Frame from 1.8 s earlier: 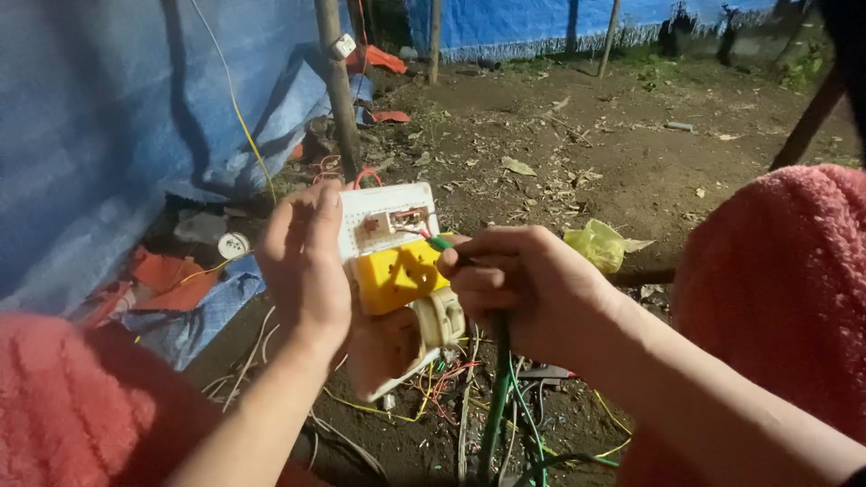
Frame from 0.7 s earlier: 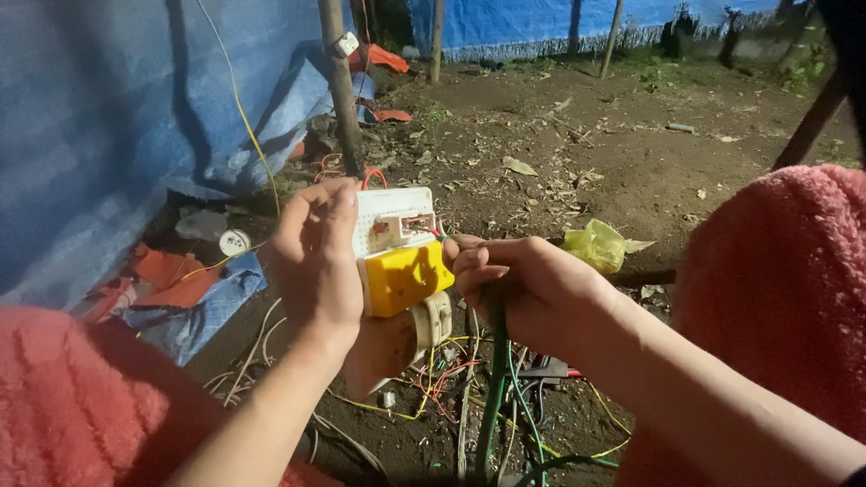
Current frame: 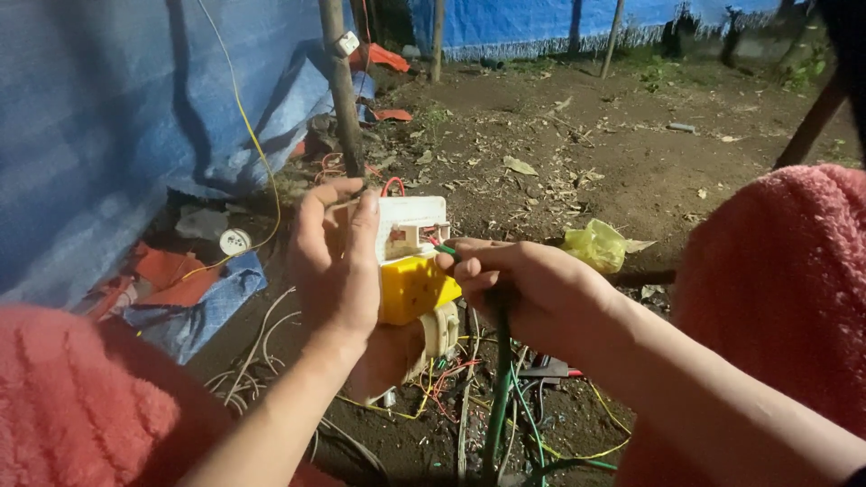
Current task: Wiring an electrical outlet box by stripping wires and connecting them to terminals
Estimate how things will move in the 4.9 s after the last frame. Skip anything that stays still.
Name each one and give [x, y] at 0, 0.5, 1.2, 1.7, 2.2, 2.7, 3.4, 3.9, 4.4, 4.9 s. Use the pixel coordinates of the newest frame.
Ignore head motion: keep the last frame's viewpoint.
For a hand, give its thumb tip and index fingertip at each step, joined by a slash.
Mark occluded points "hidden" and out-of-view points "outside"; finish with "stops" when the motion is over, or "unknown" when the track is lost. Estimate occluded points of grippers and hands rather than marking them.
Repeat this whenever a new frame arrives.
white switch board with yellow socket: [409, 295] [401, 326] [408, 309] [405, 332] [400, 341] [397, 339] [389, 329] [405, 329] [415, 326] [382, 294]
thick green cable: [501, 381] [512, 391] [538, 384] [530, 393] [535, 398] [550, 392] [549, 388] [536, 393] [535, 393] [533, 379]
left hand: [371, 201]/[361, 190] [379, 222]/[392, 246] [404, 204]/[411, 208] [387, 227]/[391, 239] [413, 228]/[418, 246] [399, 219]/[405, 235] [389, 203]/[398, 220] [399, 211]/[408, 227] [402, 207]/[408, 223] [321, 193]/[336, 208]
right hand: [469, 257]/[455, 250] [455, 277]/[450, 288] [485, 274]/[470, 278] [460, 297]/[437, 292] [461, 293]/[446, 297] [461, 283]/[443, 286] [450, 278]/[440, 274] [453, 281]/[447, 278] [459, 275]/[449, 266] [456, 247]/[435, 229]

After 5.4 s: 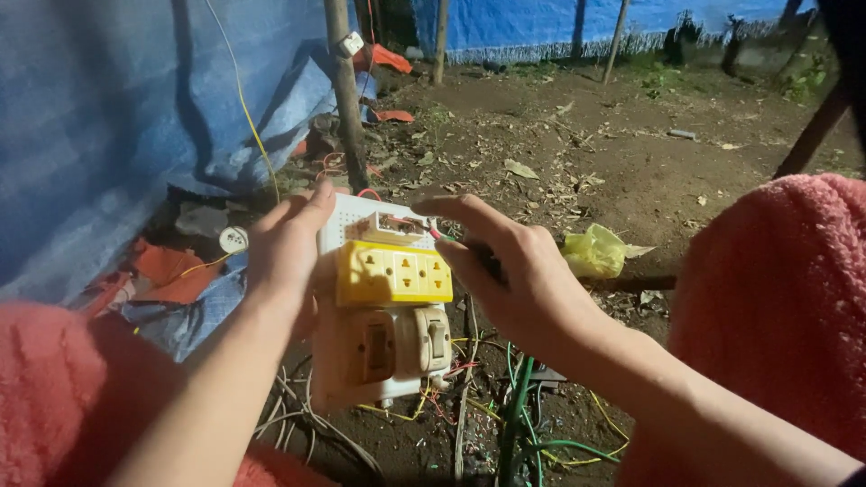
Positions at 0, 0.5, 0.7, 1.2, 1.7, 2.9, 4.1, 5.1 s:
white switch board with yellow socket: [384, 295] [390, 297] [390, 297] [395, 300] [398, 306] [406, 305] [415, 300] [405, 316]
left hand: [326, 189]/[336, 213] [335, 190]/[348, 201] [336, 189]/[349, 202] [345, 192]/[359, 201] [347, 202]/[360, 207] [364, 201]/[376, 214] [376, 189]/[386, 194] [391, 210]/[403, 197]
right hand: [447, 250]/[421, 208] [446, 257]/[446, 228] [449, 259]/[454, 235] [446, 262]/[454, 252] [453, 250]/[458, 223] [460, 252]/[435, 229] [471, 250]/[459, 257] [470, 268]/[471, 275]

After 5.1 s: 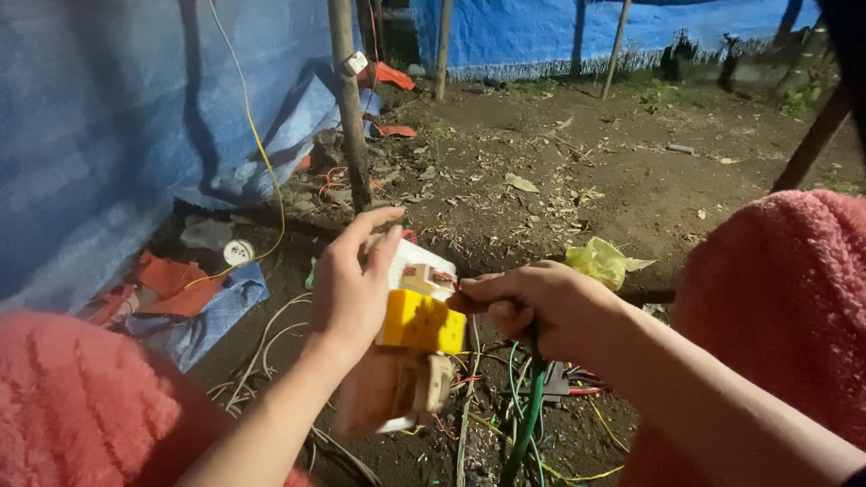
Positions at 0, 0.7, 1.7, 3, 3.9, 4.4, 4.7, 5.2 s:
white switch board with yellow socket: [409, 331] [419, 350] [427, 339] [418, 320] [423, 312] [425, 315] [429, 320] [430, 329]
thick green cable: [536, 386] [530, 388] [503, 368] [498, 360] [524, 379] [532, 377] stops
left hand: [396, 229]/[407, 216] [438, 277]/[446, 277] [449, 268]/[447, 265] [402, 242]/[402, 223] [400, 221]/[404, 204] [401, 230]/[410, 211] [408, 228]/[418, 211] [413, 233]/[423, 217]
right hand: [472, 285]/[472, 291] [466, 281]/[467, 284] [468, 270]/[480, 277] [465, 275]/[468, 273] [469, 257]/[462, 265] [468, 266]/[465, 272] [463, 266]/[457, 269] [472, 279]/[469, 271]

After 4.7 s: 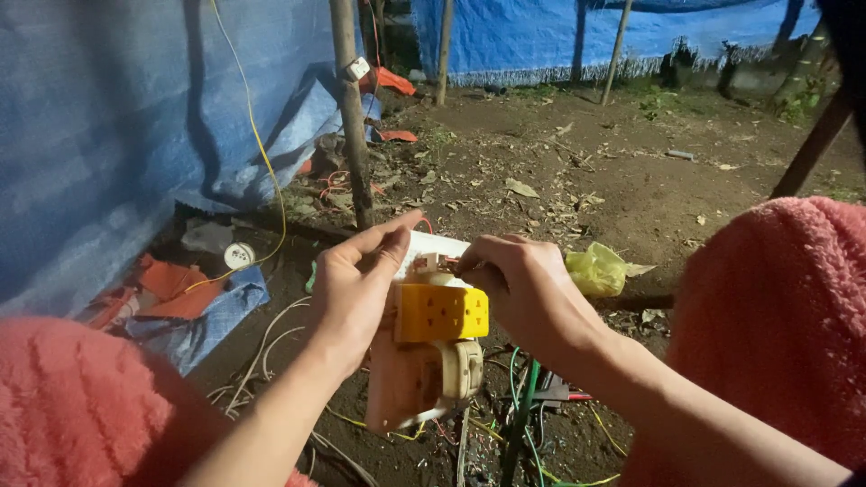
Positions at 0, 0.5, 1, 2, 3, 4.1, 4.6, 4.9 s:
white switch board with yellow socket: [429, 325] [430, 334] [418, 334] [419, 344] [387, 286] [401, 264] [398, 254] [384, 253]
thick green cable: [530, 384] [534, 388] [533, 388] [556, 391] [510, 381] [498, 382] [516, 372] [547, 373]
left hand: [409, 234]/[418, 216] [413, 238]/[423, 223] [394, 234]/[402, 219] [423, 247]/[435, 235] [301, 206]/[299, 208] [358, 214]/[410, 228] [376, 215]/[377, 218] [359, 212]/[357, 219]
right hand: [463, 271]/[456, 274] [472, 284]/[469, 275] [468, 287]/[461, 284] [477, 297]/[472, 290] [483, 287]/[478, 296] [490, 297]/[471, 297] [469, 286]/[471, 303] [493, 270]/[504, 273]

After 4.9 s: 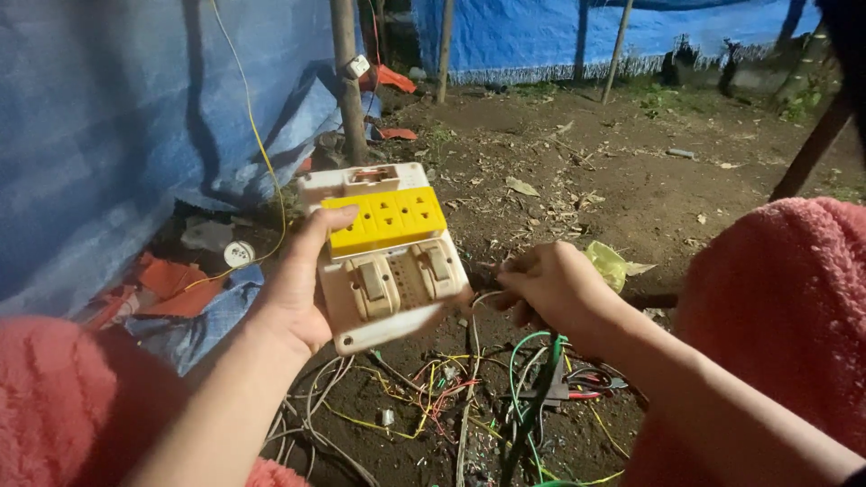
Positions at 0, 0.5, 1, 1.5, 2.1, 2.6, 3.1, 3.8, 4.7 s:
white switch board with yellow socket: [384, 252] [386, 257] [411, 269] [416, 275] [409, 278] [417, 284] [435, 297] [442, 308] [437, 317]
thick green cable: [548, 372] [533, 362] [515, 363] [521, 366] [533, 370] [551, 378] [561, 387] [575, 394] [560, 385]
left hand: [359, 210]/[357, 218] [399, 227]/[355, 220] [422, 242]/[396, 238] [435, 259]/[411, 253] [433, 265]/[405, 254] [444, 284]/[413, 270] [457, 309]/[433, 289] [453, 327]/[437, 314] [452, 313]/[433, 308]
right hand: [493, 268]/[505, 271] [488, 246]/[493, 228] [486, 246]/[488, 199] [480, 241]/[477, 227] [479, 258]/[466, 260] [502, 278]/[482, 297] [500, 287]/[485, 306] [509, 318]/[499, 341] [506, 319]/[499, 307]

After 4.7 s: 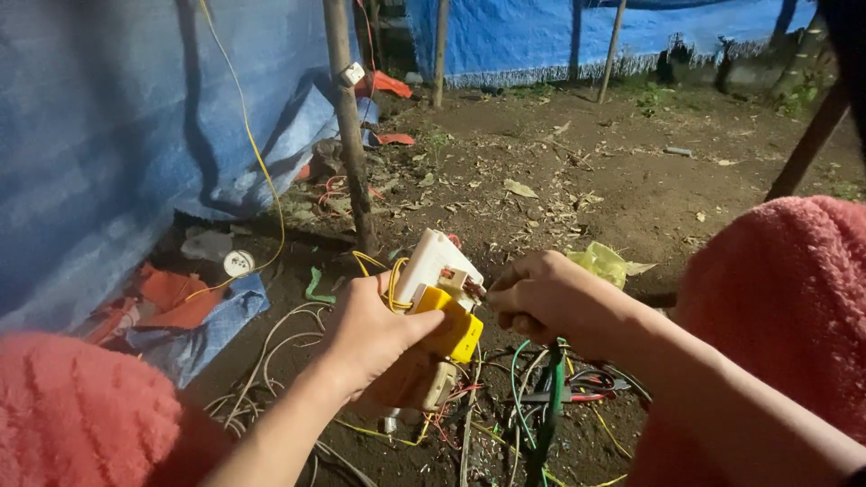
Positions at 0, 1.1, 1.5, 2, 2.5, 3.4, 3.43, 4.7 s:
white switch board with yellow socket: [433, 319] [434, 312] [398, 291] [416, 286] [423, 280] stops
thick green cable: [556, 386] [532, 376] [518, 369] [519, 369] [519, 370] [518, 339] [517, 339] [526, 355]
left hand: [448, 315]/[429, 310] [459, 299]/[437, 292] [405, 270]/[387, 263] [436, 264]/[408, 259] [442, 264]/[414, 257] [435, 268]/[412, 260] [432, 267]/[408, 259] [449, 284]/[422, 272]
right hand: [502, 321]/[495, 308] [481, 276]/[485, 264] [471, 246]/[473, 250] [469, 256]/[474, 266] [470, 258]/[478, 269] [489, 230]/[490, 228] [486, 230]/[487, 227] [478, 254]/[484, 245]

